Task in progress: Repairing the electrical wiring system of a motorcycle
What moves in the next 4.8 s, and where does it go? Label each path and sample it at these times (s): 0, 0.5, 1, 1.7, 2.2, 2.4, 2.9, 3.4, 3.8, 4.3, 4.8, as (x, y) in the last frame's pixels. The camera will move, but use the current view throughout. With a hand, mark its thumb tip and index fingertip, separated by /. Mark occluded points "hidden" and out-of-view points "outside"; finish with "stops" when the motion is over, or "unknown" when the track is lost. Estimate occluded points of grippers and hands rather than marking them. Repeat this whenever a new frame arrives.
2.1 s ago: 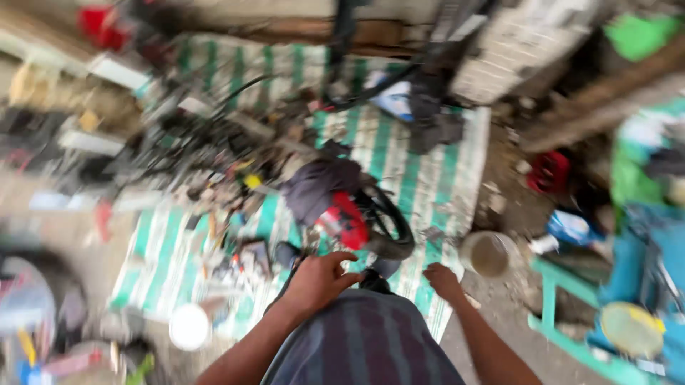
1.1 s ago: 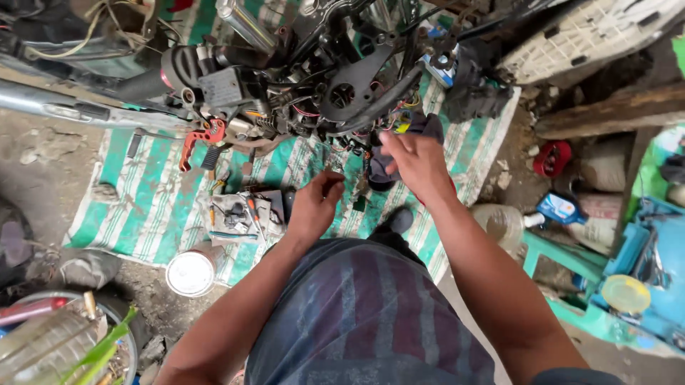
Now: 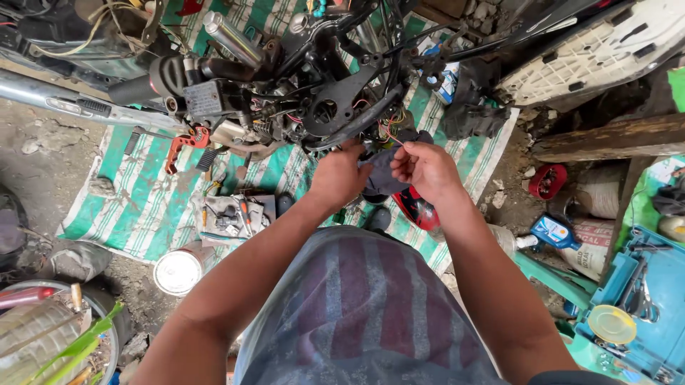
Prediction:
wiring harness bundle with connectors: (362, 158) (342, 173) (343, 179) (350, 187) (351, 189) stops
thin red and white wire: (393, 137) (386, 144) (377, 143) stops
left hand: (367, 164)/(364, 151) (333, 164)/(334, 159) (317, 175)/(321, 153) (348, 212)/(347, 198) (348, 205)/(351, 202) (348, 207)/(351, 205) (353, 209)/(349, 196) (347, 214)/(347, 191) (342, 207)/(345, 194) (354, 202)/(357, 198) (358, 197)/(361, 202)
right hand: (407, 143)/(396, 154) (395, 151)/(386, 160) (374, 183)/(371, 176) (353, 206)/(356, 196) (356, 203)/(356, 196) (358, 202)/(357, 196) (358, 204)/(358, 197) (349, 218)/(349, 202) (351, 223)/(351, 209) (354, 223)/(357, 211) (350, 223)/(359, 214)

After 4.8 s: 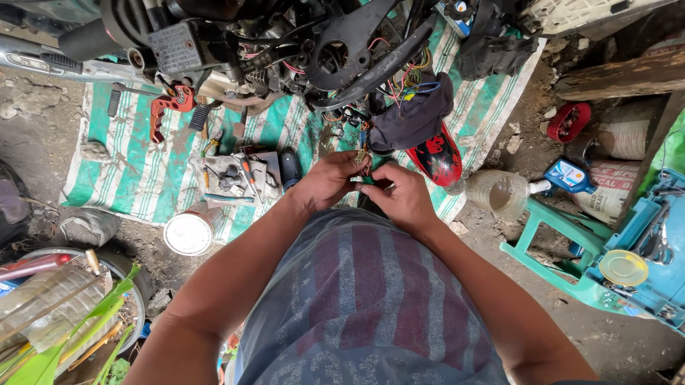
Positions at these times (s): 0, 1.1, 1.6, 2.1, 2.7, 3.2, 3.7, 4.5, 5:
wiring harness bundle with connectors: (363, 152) (357, 144) (352, 139) (360, 139) (363, 143) (359, 129) (358, 136) (379, 118) (384, 128)
thin red and white wire: (394, 93) (394, 93) (389, 95) (379, 94) (390, 80) (390, 80) (367, 85) (381, 73) (385, 81)
left hand: (372, 157)/(375, 163) (362, 168)/(352, 165) (354, 164)/(346, 162) (354, 133)/(354, 121) (382, 110)/(376, 110) (368, 103)/(360, 107) (369, 120)/(363, 118) (386, 123)/(383, 118) (388, 122)/(379, 119)
right hand: (364, 187)/(373, 176) (376, 171)/(384, 158) (390, 104)/(384, 111) (379, 114)/(374, 118) (395, 128)/(387, 125) (425, 162)/(418, 156) (378, 102)/(365, 109) (384, 71)/(370, 88) (387, 94)/(378, 93)

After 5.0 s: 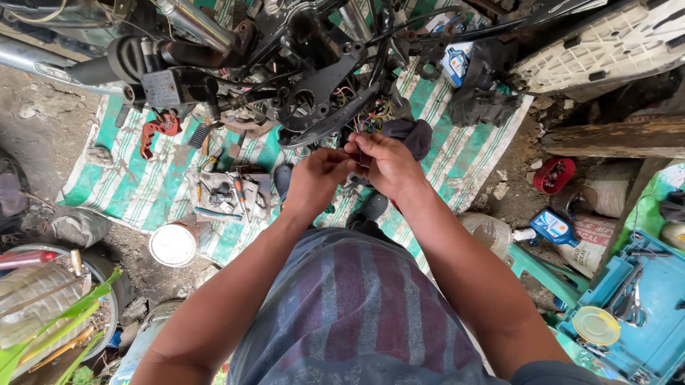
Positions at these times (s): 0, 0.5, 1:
wiring harness bundle with connectors: (354, 167) (346, 157) (330, 167)
left hand: (354, 163)/(348, 159) (364, 167)/(353, 164) (304, 211)/(308, 205)
right hand: (358, 138)/(351, 136) (358, 143)/(352, 139) (371, 148)/(358, 152)

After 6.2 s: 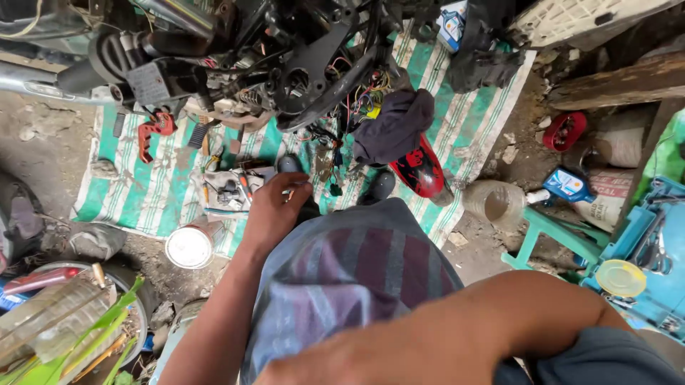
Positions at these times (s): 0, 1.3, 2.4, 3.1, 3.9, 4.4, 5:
thin red and white wire: (349, 112) (349, 112) (349, 112) (373, 108) (366, 108) (376, 111) (371, 115)
left hand: (309, 187)/(306, 180) (317, 203)/(312, 215) (331, 131)/(325, 133) (306, 138)/(313, 126) (318, 126)/(319, 135) (330, 135)/(328, 132) (320, 136)/(320, 129)
right hand: outside (427, 196)/(430, 194) (381, 165)/(378, 162) (379, 121)/(378, 135) (373, 126)/(370, 136) (391, 123)/(388, 132) (384, 125)/(375, 138)

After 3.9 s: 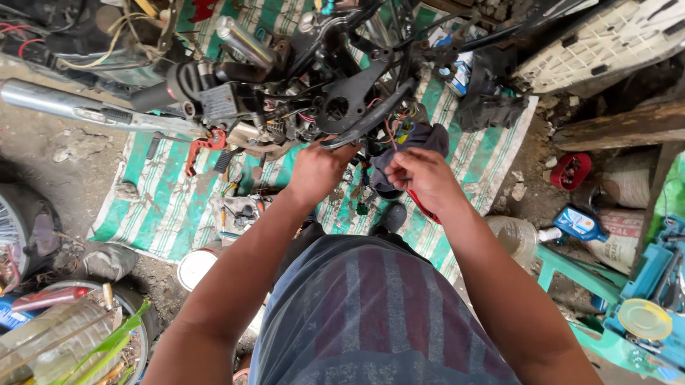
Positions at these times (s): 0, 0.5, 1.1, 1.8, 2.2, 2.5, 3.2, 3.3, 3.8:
left hand: (344, 153)/(344, 162) (354, 162)/(352, 159) (345, 162)/(346, 156) (345, 164)/(352, 162) (352, 161)/(358, 164) (345, 162)/(346, 161) (339, 167)/(338, 165) (342, 165)/(341, 165) (320, 163)/(316, 160)
right hand: (394, 155)/(391, 163) (410, 153)/(407, 161) (404, 154)/(395, 166) (386, 196)/(381, 188) (378, 216)/(373, 213) (390, 224)/(386, 222) (410, 214)/(405, 211) (414, 214)/(410, 209) (435, 214)/(428, 210)

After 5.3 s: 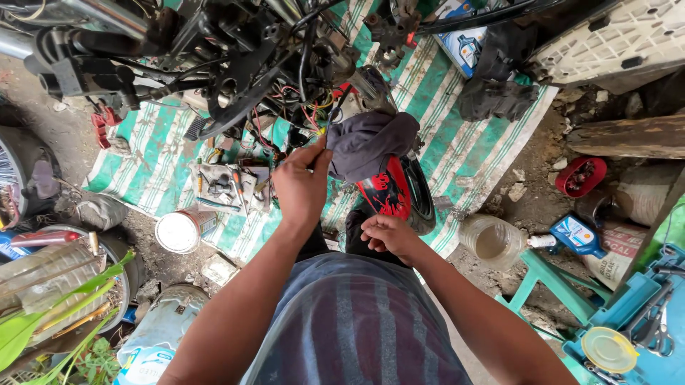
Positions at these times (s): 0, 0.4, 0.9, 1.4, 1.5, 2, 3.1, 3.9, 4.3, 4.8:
wiring harness bundle with connectors: (276, 155) (276, 155) (274, 162) (279, 165) (285, 166) (272, 163) stops
thin red and white wire: (314, 123) (304, 127) (303, 128) (321, 132) (320, 132) (319, 131) (280, 137) (280, 137) hidden hidden
left hand: (328, 152)/(326, 139) (296, 164)/(302, 146) (259, 158)/(257, 150) (280, 152)/(276, 142) (285, 151)/(284, 142) (250, 145)/(246, 141) (238, 173)/(242, 164) (257, 207)/(239, 178) (244, 193)/(246, 178) (212, 195)/(225, 188)
right hand: (366, 230)/(362, 228) (344, 211)/(340, 210) (301, 160)/(299, 157) (335, 157)/(334, 162) (336, 156)/(334, 161) (345, 147)/(344, 153) (335, 192)/(335, 195) (340, 203)/(339, 206) (318, 188)/(317, 190) (316, 189)/(315, 189)

